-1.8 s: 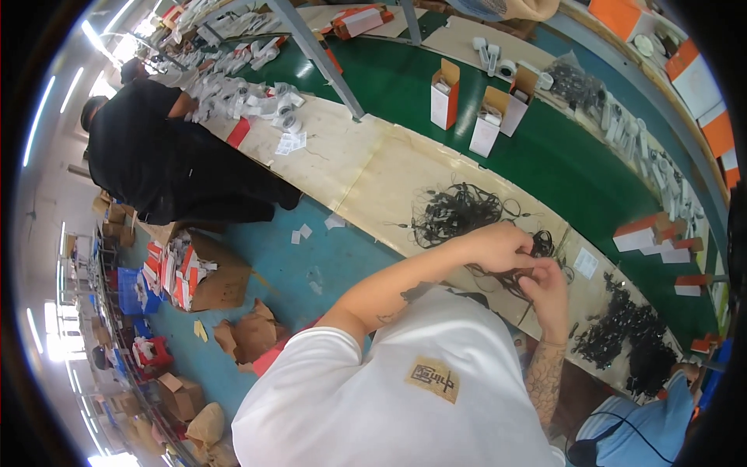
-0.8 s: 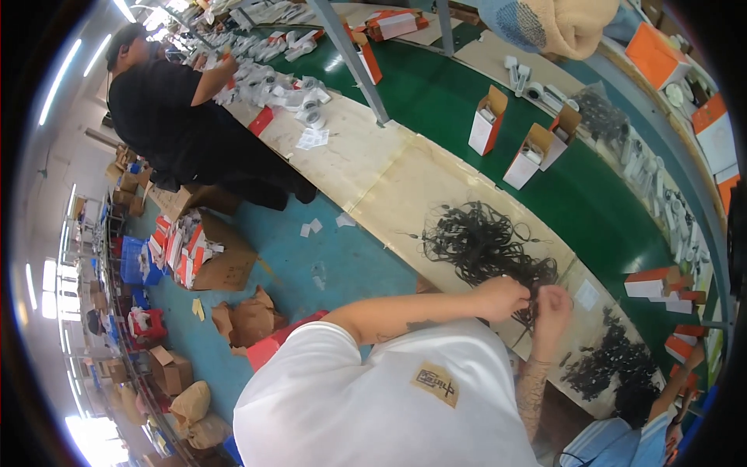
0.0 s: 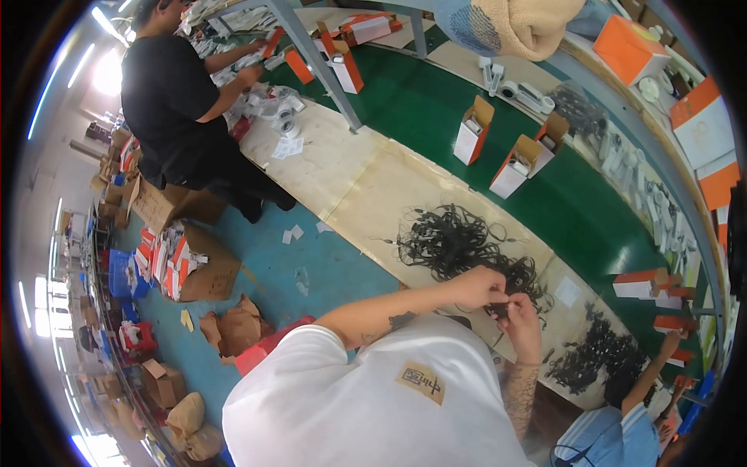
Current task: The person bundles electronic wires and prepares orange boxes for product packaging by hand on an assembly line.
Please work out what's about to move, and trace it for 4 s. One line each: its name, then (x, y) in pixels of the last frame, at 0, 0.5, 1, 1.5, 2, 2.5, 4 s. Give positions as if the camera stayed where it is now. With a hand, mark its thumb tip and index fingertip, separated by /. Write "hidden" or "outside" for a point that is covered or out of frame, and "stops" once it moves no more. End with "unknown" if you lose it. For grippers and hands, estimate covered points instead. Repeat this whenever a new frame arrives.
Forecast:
black cord bundle: (500, 308) (512, 299) (518, 308) (532, 301) (541, 291) (603, 211) hidden
left hand: (503, 297)/(496, 296) (506, 305)/(503, 298) (512, 310)/(515, 303) (530, 302)/(534, 298) (543, 291)/(551, 286) (516, 252)/(520, 235) (496, 242)/(491, 236)
right hand: (511, 302)/(507, 300) (518, 292)/(520, 292) (527, 312)/(524, 297) (537, 303)/(538, 300) (549, 294)/(540, 285) (604, 211)/(603, 209) (554, 348)/(557, 345)

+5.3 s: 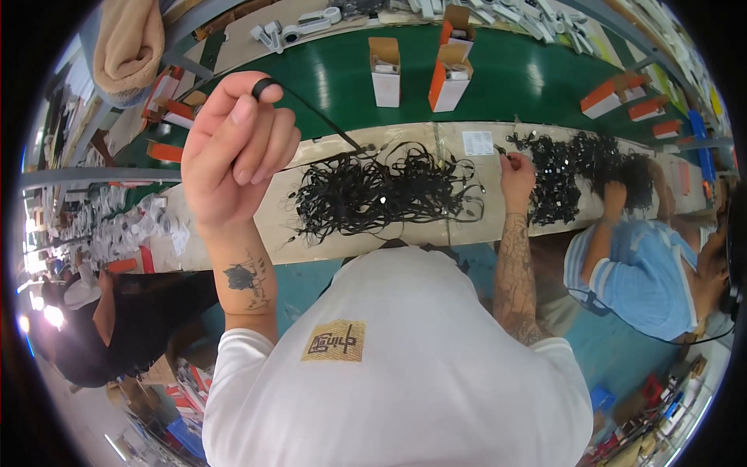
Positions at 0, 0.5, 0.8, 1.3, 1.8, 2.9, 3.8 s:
flat black lanyard: (292, 96) (219, 112) (322, 179) (433, 157) (449, 131) (427, 199) (434, 203)
short black USB cable: (502, 152) (380, 153) (416, 131) (472, 105) (498, 113) (436, 197) (443, 201)
left hand: (242, 102)/(277, 88) (195, 124)/(217, 95) (319, 175)/(322, 178) (403, 167)/(387, 137) (433, 168)/(417, 164) (422, 192)/(418, 190) (425, 196)/(424, 202)
right hand: (503, 158)/(510, 157) (374, 161)/(372, 160) (420, 135)/(417, 133) (476, 113)/(467, 93) (490, 114)/(494, 107) (432, 214)/(427, 207) (442, 201)/(437, 197)

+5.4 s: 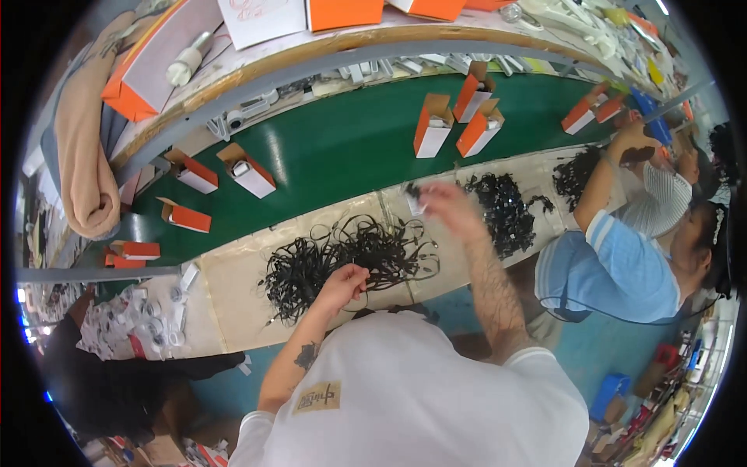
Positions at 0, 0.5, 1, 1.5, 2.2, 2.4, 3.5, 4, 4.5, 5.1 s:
flat black lanyard: (416, 193) (454, 110) hidden hidden hidden hidden hidden hidden hidden hidden
flat black lanyard: hidden hidden hidden (315, 238) (322, 250) (293, 249) (325, 262) (363, 243) (368, 257) (372, 272)
short black USB cable: hidden hidden hidden hidden (466, 215) (428, 208) (325, 257) (355, 212) (370, 238) (371, 260)
left hand: (365, 271)/(368, 278) (351, 280)/(352, 282) (357, 280)/(358, 280) (325, 242)/(320, 242) (323, 256)/(314, 254) (298, 248)/(287, 252) (336, 261)/(344, 258) (353, 259)/(367, 267) (371, 270)/(362, 275) (367, 272)/(361, 272)
right hand: (424, 198)/(420, 193) (458, 111)/(456, 105) (464, 114)/(465, 107) (468, 242)/(473, 232) (467, 217)/(472, 214) (431, 207)/(435, 210) (331, 261)/(327, 247) (362, 213)/(367, 209) (367, 238)/(367, 233) (369, 263)/(370, 262)

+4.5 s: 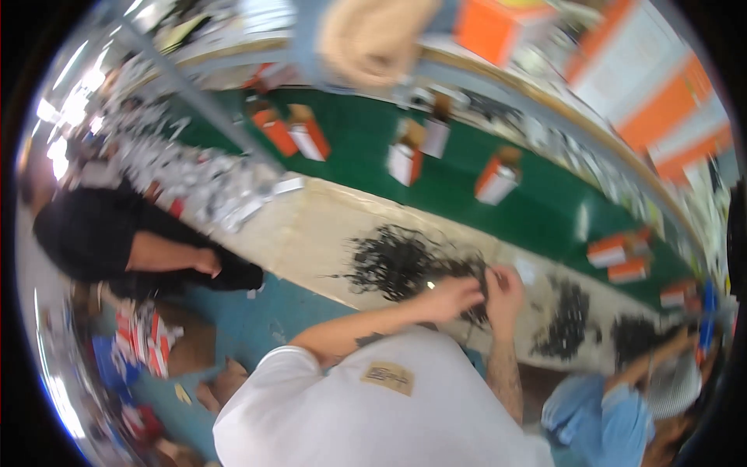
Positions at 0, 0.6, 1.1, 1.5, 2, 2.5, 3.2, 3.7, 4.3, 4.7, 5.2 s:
flat black lanyard: (483, 286) (468, 299) (475, 303) (471, 286) (542, 177) hidden hidden hidden hidden hidden hidden
short black USB cable: (494, 273) (473, 290) (480, 293) (478, 282) (543, 178) hidden hidden hidden hidden hidden hidden
flat black lanyard: hidden hidden hidden hidden hidden hidden (423, 246) (434, 231) (470, 254) (415, 287) (355, 268)
short black USB cable: hidden hidden hidden hidden hidden hidden hidden (557, 308) (468, 272) (442, 298) (360, 286)
left hand: (481, 298)/(469, 297) (467, 297)/(459, 294) (468, 309)/(466, 305) (461, 291)/(461, 295) (428, 290)/(428, 292) (434, 284)/(434, 283) (430, 259)/(427, 255) (431, 223)/(428, 221) (458, 244)/(477, 230) (395, 284)/(408, 280) (372, 239)/(376, 228)
right hand: (491, 272)/(494, 269) (470, 291)/(471, 290) (482, 290)/(484, 287) (482, 288)/(479, 280) (544, 181)/(548, 176) (553, 196)/(549, 192) (544, 332)/(550, 328) (547, 308)/(560, 307) (466, 279)/(466, 270) (442, 309)/(442, 292) (367, 294)/(358, 284)

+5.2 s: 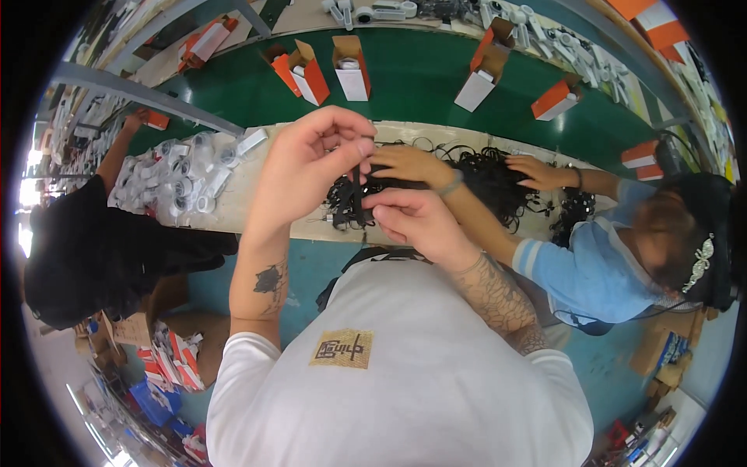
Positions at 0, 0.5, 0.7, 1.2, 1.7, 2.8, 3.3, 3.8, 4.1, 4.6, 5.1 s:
flat black lanyard: (356, 187) (406, 196) (416, 206) (481, 213) (509, 206) (531, 120) (544, 86) hidden hidden hidden hidden
short black USB cable: (365, 208) (420, 177) (425, 197) (488, 207) (513, 200) (545, 131) hidden hidden hidden hidden hidden
flat black lanyard: hidden hidden hidden hidden hidden hidden hidden (409, 161) (417, 153) (427, 156) (500, 98)
left hand: (368, 144)/(369, 132) (400, 202)/(411, 199) (411, 196)/(417, 200) (477, 216)/(478, 218) (504, 204)/(505, 207) (531, 104)/(529, 113) (533, 115)/(529, 127) (412, 163)/(409, 160) (413, 149)/(408, 145) (427, 157)/(421, 154) (463, 57)/(473, 53)
right hand: (377, 214)/(363, 207) (419, 178)/(425, 170) (432, 210)/(430, 196) (493, 214)/(495, 210) (518, 212)/(513, 208) (542, 131)/(540, 126) (551, 94)/(550, 86) (547, 215)/(554, 211) (542, 210)/(546, 209) (554, 210)/(556, 209) (540, 215)/(544, 213)

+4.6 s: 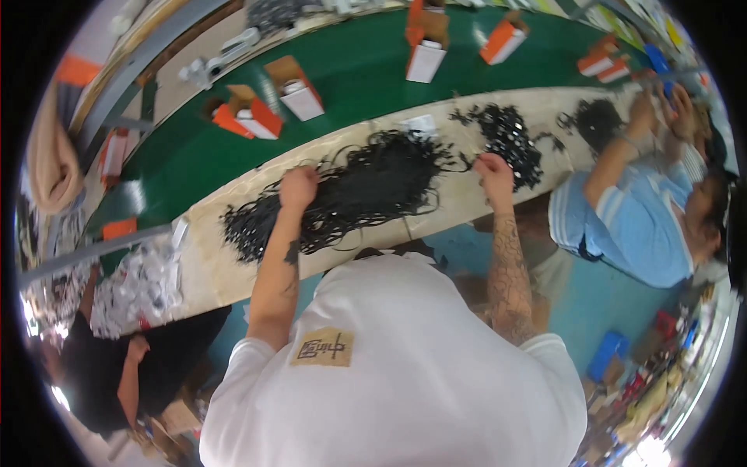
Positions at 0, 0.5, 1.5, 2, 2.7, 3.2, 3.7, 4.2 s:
flat black lanyard: (317, 174) (228, 167) (293, 218) (380, 212) (396, 212) (402, 213) (394, 214) (387, 204)
short black USB cable: (468, 162) (468, 162) (292, 220) (388, 210) (393, 189) (418, 187) (408, 206) (392, 205)
left hand: (317, 176)/(312, 175) (158, 186)/(166, 169) (298, 209)/(304, 206) (368, 211)/(366, 208) (389, 233)/(389, 236) (393, 227)/(383, 232) (392, 206)/(388, 207) (388, 179)/(385, 177)
right hand: (475, 164)/(479, 161) (470, 170)/(476, 165) (300, 226)/(295, 215) (391, 212)/(385, 208) (405, 195)/(399, 192) (411, 185)/(412, 179) (404, 211)/(401, 207) (401, 210)/(397, 205)

